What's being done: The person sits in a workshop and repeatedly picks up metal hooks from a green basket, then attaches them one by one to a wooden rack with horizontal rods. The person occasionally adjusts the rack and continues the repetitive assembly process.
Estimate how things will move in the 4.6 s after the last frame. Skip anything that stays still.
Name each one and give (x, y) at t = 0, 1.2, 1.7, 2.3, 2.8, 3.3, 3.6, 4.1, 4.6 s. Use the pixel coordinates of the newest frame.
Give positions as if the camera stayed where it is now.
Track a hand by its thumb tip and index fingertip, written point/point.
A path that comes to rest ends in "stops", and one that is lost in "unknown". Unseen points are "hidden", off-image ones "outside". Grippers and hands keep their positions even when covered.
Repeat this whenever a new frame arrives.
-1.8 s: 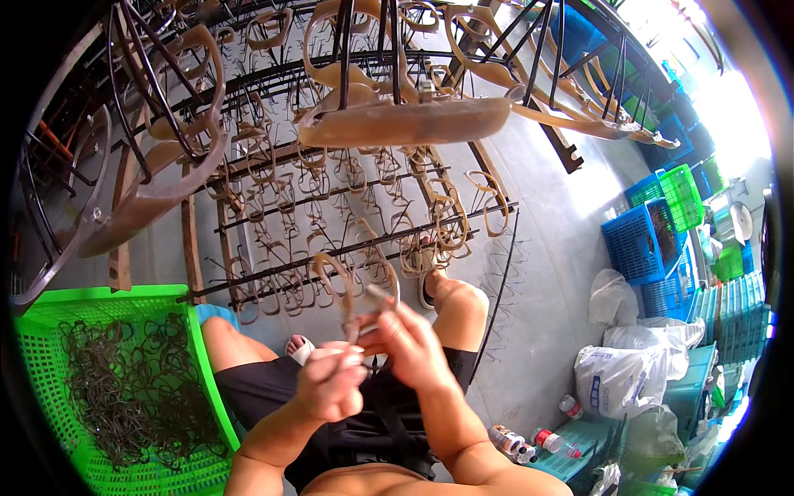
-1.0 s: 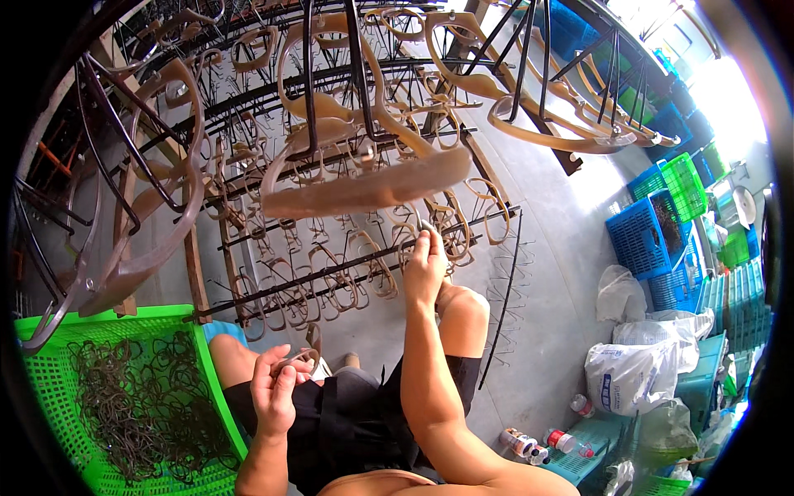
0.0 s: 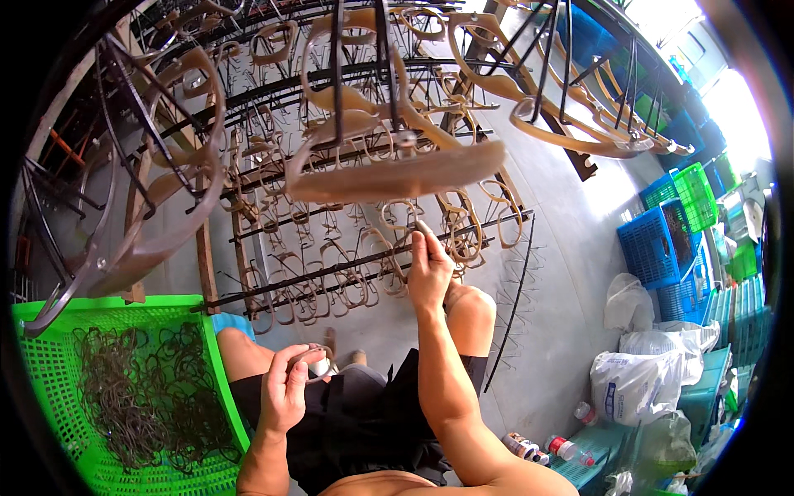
tan eyeglass frame: (399, 229) (413, 248) (413, 248) (413, 248) (413, 248) (415, 232) (415, 229) stops
tan eyeglass frame: (323, 355) (357, 274) (350, 270) (341, 264) (354, 253) stops
left hand: (302, 363)/(305, 349) (212, 384)/(203, 385) (178, 384)/(171, 380) (198, 372)/(196, 368) (196, 369)/(198, 365) stops
right hand: (417, 234)/(420, 222) (388, 251)/(377, 246) (360, 262)/(360, 247) (357, 256)/(353, 244) (406, 278)/(400, 276) (400, 246)/(438, 230) (400, 247)/(436, 231) (390, 246)/(424, 232) (395, 251)/(432, 228)

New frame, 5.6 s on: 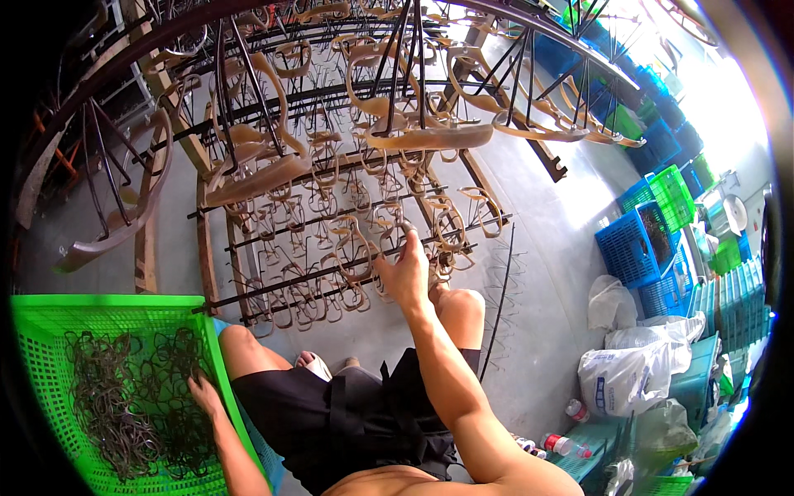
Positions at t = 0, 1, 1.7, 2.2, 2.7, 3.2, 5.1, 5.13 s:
tan eyeglass frame: hidden (173, 359) (326, 257) (313, 265) (303, 266) (288, 267) hidden hidden
tan eyeglass frame: hidden hidden (183, 370) (197, 385) (201, 360) (235, 384) (252, 287) (253, 285)
left hand: (196, 371)/(192, 369) (175, 383)/(185, 376) (190, 385)/(192, 379) (188, 385)/(190, 384) (184, 384)/(182, 373) (204, 372)/(214, 361) (249, 293)/(250, 292) (250, 291)/(251, 290)
right hand: (382, 259)/(405, 229) (332, 307)/(343, 290) (337, 263)/(335, 259) (327, 257)/(323, 251) (313, 257)/(312, 249) (266, 381)/(262, 372) (265, 273)/(266, 261) (264, 275)/(265, 262)

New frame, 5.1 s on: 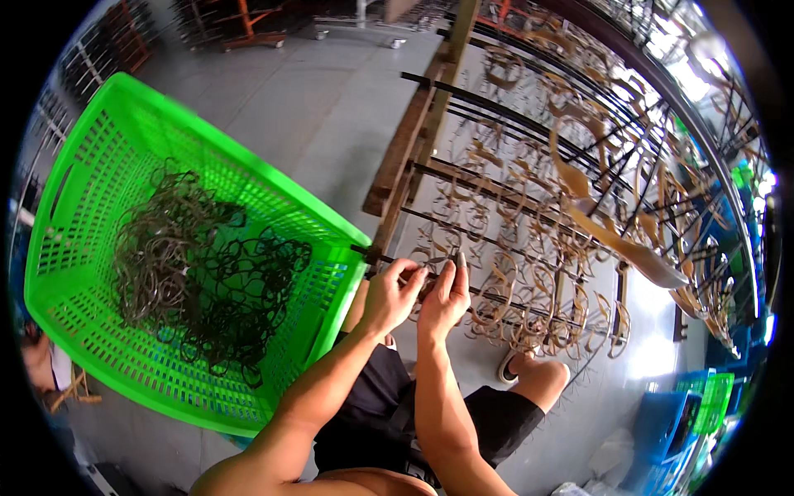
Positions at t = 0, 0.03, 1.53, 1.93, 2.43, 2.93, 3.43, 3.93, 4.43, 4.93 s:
black metal rod with wire hooks: (490, 295) (490, 295) (490, 295) (490, 295) (490, 295) (491, 293) (544, 262) (546, 197) (553, 169) (553, 169)
black metal rod with wire hooks: (553, 405) (553, 405) (553, 405) (553, 405) (553, 405) (553, 405) (553, 405) (553, 405) (553, 405) (560, 389)
tan eyeglass frame: (429, 267) (430, 265) (456, 241) (447, 258) (434, 283) (407, 265) (429, 240) hidden hidden hidden
tan eyeglass frame: hidden hidden hidden hidden (374, 308) (347, 260) (303, 176) (310, 133) hidden hidden
left hand: (425, 271)/(422, 269) (426, 269)/(422, 267) (450, 253)/(444, 251) (441, 228)/(434, 249) (372, 255)/(366, 265) (373, 262)/(374, 252) (390, 210)/(386, 188) (379, 138)/(373, 111) (316, 171)/(295, 174) (449, 341)/(425, 345)
right hand: (450, 264)/(453, 253) (448, 265)/(451, 253) (459, 251)/(465, 239) (457, 275)/(454, 263) (562, 378)/(556, 368) (605, 328)/(612, 321) (680, 339)/(695, 325) (670, 272)/(675, 259) (533, 441)/(528, 449) (516, 429)/(495, 437)

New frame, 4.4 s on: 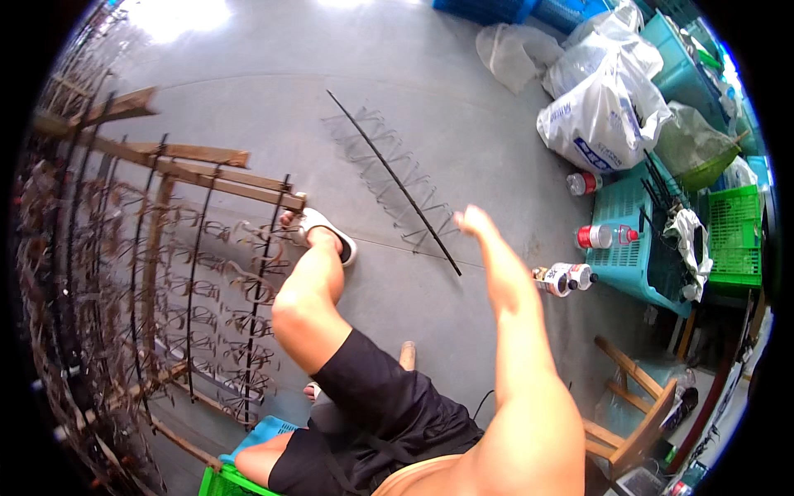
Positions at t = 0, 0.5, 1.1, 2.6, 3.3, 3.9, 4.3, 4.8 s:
black metal rod with wire hooks: (397, 181) (391, 158) (436, 275) (234, 312) stops
tan eyeglass frame: hidden hidden outside outside outside (113, 278) (110, 304) (112, 341)
left hand: outside (234, 469)/(243, 483) (216, 425)/(244, 388) (240, 466)/(240, 462) outside outside outside (263, 495)/(263, 493)
right hand: (457, 211)/(471, 209) (438, 225)/(448, 247) (724, 274)/(725, 272) (266, 440)/(252, 431) (238, 437)/(222, 425) (265, 124)/(262, 126) (227, 161)/(224, 164) (211, 198)/(209, 192)

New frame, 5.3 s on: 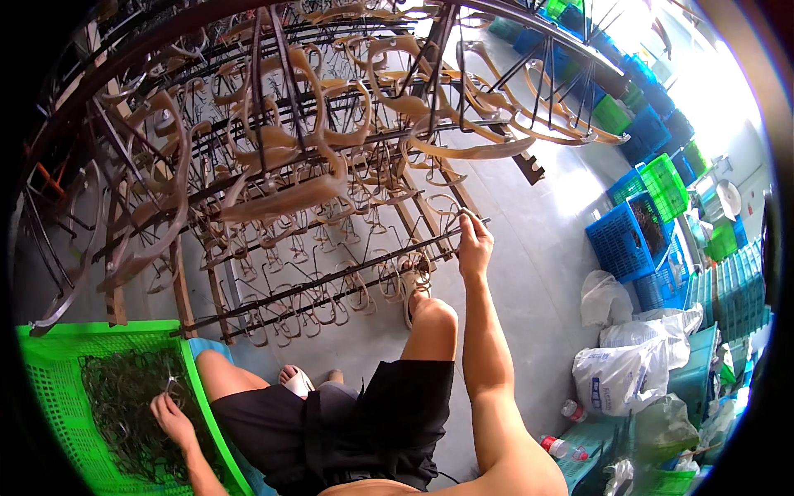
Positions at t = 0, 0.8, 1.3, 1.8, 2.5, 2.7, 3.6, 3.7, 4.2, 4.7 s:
tan eyeglass frame: (452, 221) (434, 227) stops
tan eyeglass frame: (171, 391) (147, 382) (228, 401) (426, 226) (423, 230) (418, 228) (409, 233) (407, 235) (411, 240) (411, 240)
tan eyeglass frame: hidden (153, 425) (189, 431) (138, 404) (180, 418) (188, 422) (219, 412) (224, 412) (258, 409) (293, 375)
tan eyeglass frame: hidden hidden hidden (137, 423) (170, 438) (161, 429) (179, 415) (184, 413) (215, 406) (293, 390)
left hand: (162, 397)/(159, 394) (131, 406)/(137, 402) (177, 409)/(179, 399) (120, 416)/(115, 405) (134, 417)/(135, 408) (135, 416)/(136, 406) (162, 401)/(157, 388) (166, 400)/(160, 384) (200, 389)/(194, 376) (327, 426)/(325, 416)
right hand: (464, 218)/(461, 212) (457, 233)/(471, 225) (253, 373)/(246, 366) (441, 225)/(432, 227) (441, 216)/(437, 223) (439, 220)/(435, 223) (422, 234)/(419, 227) (420, 235)/(418, 226) (407, 262)/(420, 254) (322, 378)/(311, 375)

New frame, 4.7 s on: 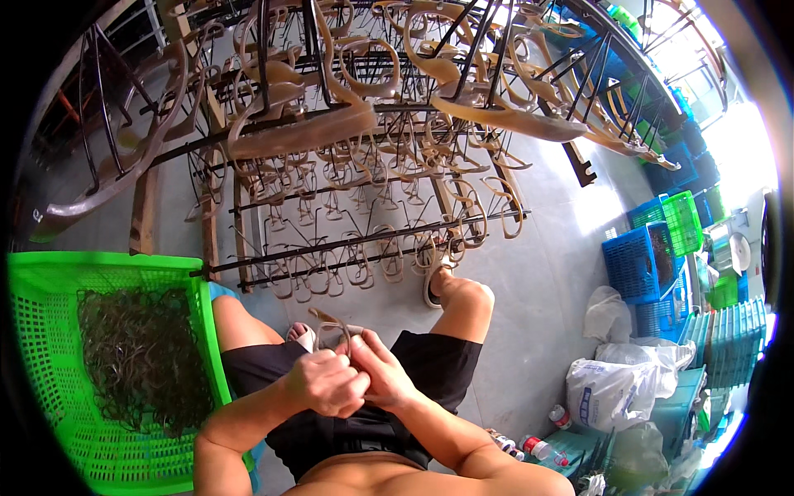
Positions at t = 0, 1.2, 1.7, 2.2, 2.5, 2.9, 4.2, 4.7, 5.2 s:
tan eyeglass frame: (335, 330) (421, 215) (418, 214) (408, 213) (420, 217) (430, 223) stops
tan eyeglass frame: (330, 347) (329, 316) (337, 315) (332, 318) (333, 319) (299, 290) (370, 226) (367, 215) (337, 234)
tan eyeglass frame: hidden hidden hidden hidden hidden hidden hidden (182, 345) (163, 332)
left hand: (360, 389)/(361, 377) (329, 343)/(330, 319) (335, 341)/(335, 319) (334, 347)/(335, 322) (335, 348)/(334, 330) (292, 312)/(293, 299) (198, 361)/(187, 358) (188, 355)/(185, 355) (155, 347)/(158, 342)
right hand: (358, 338)/(344, 334) (438, 225)/(434, 215) (433, 223)/(431, 214) (424, 222)/(424, 212) (431, 225)/(436, 215) (339, 315)/(334, 295) (383, 221)/(377, 215) (380, 221)/(382, 213) (324, 284)/(331, 259)

